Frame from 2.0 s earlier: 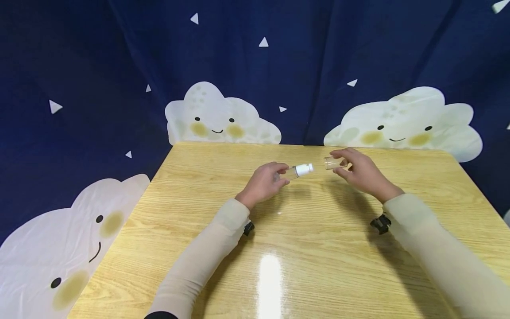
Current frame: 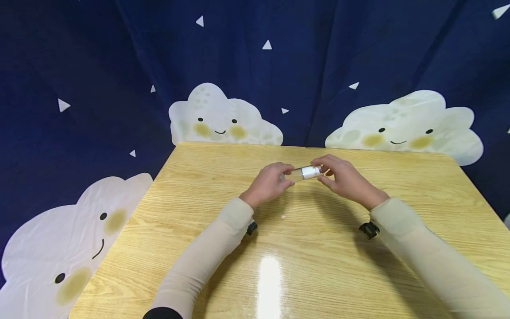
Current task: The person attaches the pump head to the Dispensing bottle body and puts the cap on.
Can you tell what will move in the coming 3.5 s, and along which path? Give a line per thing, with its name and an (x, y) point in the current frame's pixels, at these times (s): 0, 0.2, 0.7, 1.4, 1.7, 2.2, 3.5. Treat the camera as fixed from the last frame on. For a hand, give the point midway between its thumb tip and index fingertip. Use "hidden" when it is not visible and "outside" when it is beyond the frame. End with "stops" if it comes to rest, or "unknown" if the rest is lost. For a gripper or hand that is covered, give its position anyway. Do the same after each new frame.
small clear bottle with white pump head: (299, 175) (298, 175) (295, 175) (295, 176) (293, 173) (282, 167) (215, 154)
clear plastic cap: (312, 172) (311, 173) (307, 172) (307, 174) (304, 171) (290, 160) (212, 144)
left hand: (297, 176) (297, 176) (295, 176) (299, 177) (296, 175) (285, 171) (219, 153)
right hand: (317, 170) (317, 172) (312, 172) (311, 171) (314, 169) (320, 174) (324, 181)

